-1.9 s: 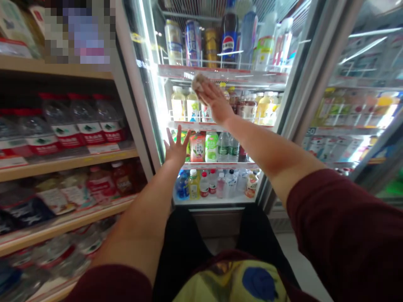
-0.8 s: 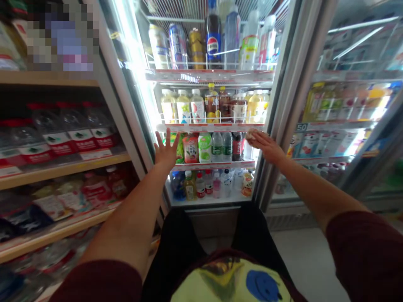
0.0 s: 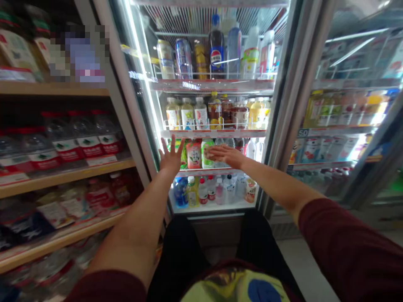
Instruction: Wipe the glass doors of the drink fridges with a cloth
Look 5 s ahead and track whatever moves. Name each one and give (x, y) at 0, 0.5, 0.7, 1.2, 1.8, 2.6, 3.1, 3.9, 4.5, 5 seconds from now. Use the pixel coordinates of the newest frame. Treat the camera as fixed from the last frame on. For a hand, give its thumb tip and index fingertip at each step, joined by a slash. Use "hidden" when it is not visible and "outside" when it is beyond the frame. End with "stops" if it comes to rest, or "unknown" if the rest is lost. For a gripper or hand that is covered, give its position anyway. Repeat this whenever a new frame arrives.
beige cleaning cloth: (215, 152) (198, 122) (194, 130) (200, 127) (212, 112) (197, 106) (211, 138) (241, 135) (260, 113) (252, 127)
left hand: (183, 162)/(182, 138) (185, 162)/(183, 139) (184, 163)/(184, 139) (183, 162)/(184, 139) (184, 165)/(186, 140) (183, 163)/(184, 139) (183, 163)/(184, 139) (186, 163)/(182, 139) (184, 163)/(183, 139) (192, 162)/(183, 139)
right hand: (221, 156)/(208, 156) (211, 131)/(196, 128) (209, 133)/(194, 131) (211, 132)/(196, 131) (211, 129)/(201, 120) (206, 125)/(192, 115) (222, 140)/(207, 142) (251, 142)/(240, 136) (262, 130)/(254, 119) (247, 143)/(247, 125)

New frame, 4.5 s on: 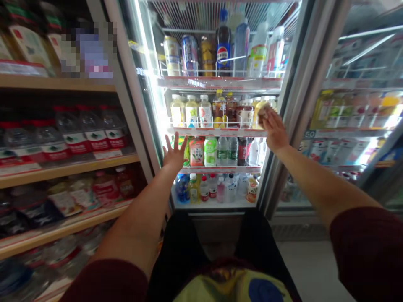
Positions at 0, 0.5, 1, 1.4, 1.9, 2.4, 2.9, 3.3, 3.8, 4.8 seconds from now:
beige cleaning cloth: (265, 113) (256, 127) (199, 130) (190, 138) (183, 118) (178, 111) (175, 108) (185, 101) (198, 103) (223, 108)
left hand: (186, 160)/(186, 137) (194, 160)/(186, 137) (197, 132)/(192, 118) (191, 150)/(191, 136) (183, 133)/(186, 117) (183, 130)/(187, 112) (178, 128)/(183, 112) (186, 127)/(193, 105) unknown
right hand: (266, 131)/(258, 119) (250, 143)/(250, 125) (196, 144)/(193, 119) (244, 145)/(243, 120) (244, 148)/(243, 120) (244, 147)/(243, 120) (242, 147)/(244, 120) (245, 148)/(244, 122) (242, 148)/(244, 122) (244, 151)/(243, 124)

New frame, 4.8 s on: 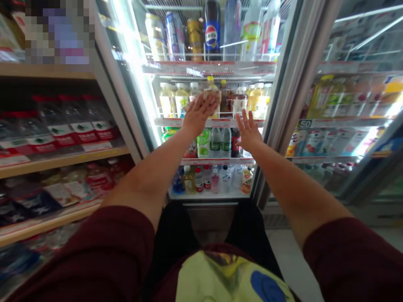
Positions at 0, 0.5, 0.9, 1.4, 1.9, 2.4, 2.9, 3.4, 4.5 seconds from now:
beige cleaning cloth: (212, 98) (208, 124) (189, 126) (171, 142) (177, 161) (194, 157) (210, 144) (221, 114) (167, 93)
left hand: (204, 118)/(215, 107) (194, 127)/(207, 122) (179, 135)/(189, 128) (169, 153)/(176, 138) (177, 170)/(183, 155) (186, 167)/(197, 158) (201, 150)/(215, 144) (212, 125)/(222, 119) (174, 118)/(177, 100)

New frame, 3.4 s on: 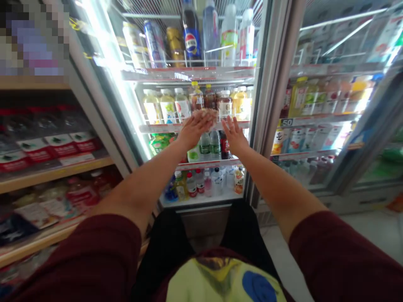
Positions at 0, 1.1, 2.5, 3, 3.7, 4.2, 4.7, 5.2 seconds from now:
beige cleaning cloth: (207, 117) (150, 99) hidden (173, 134) (208, 153) (207, 116) (190, 127) (171, 134)
left hand: (198, 128)/(209, 122) (159, 124)/(161, 106) unknown

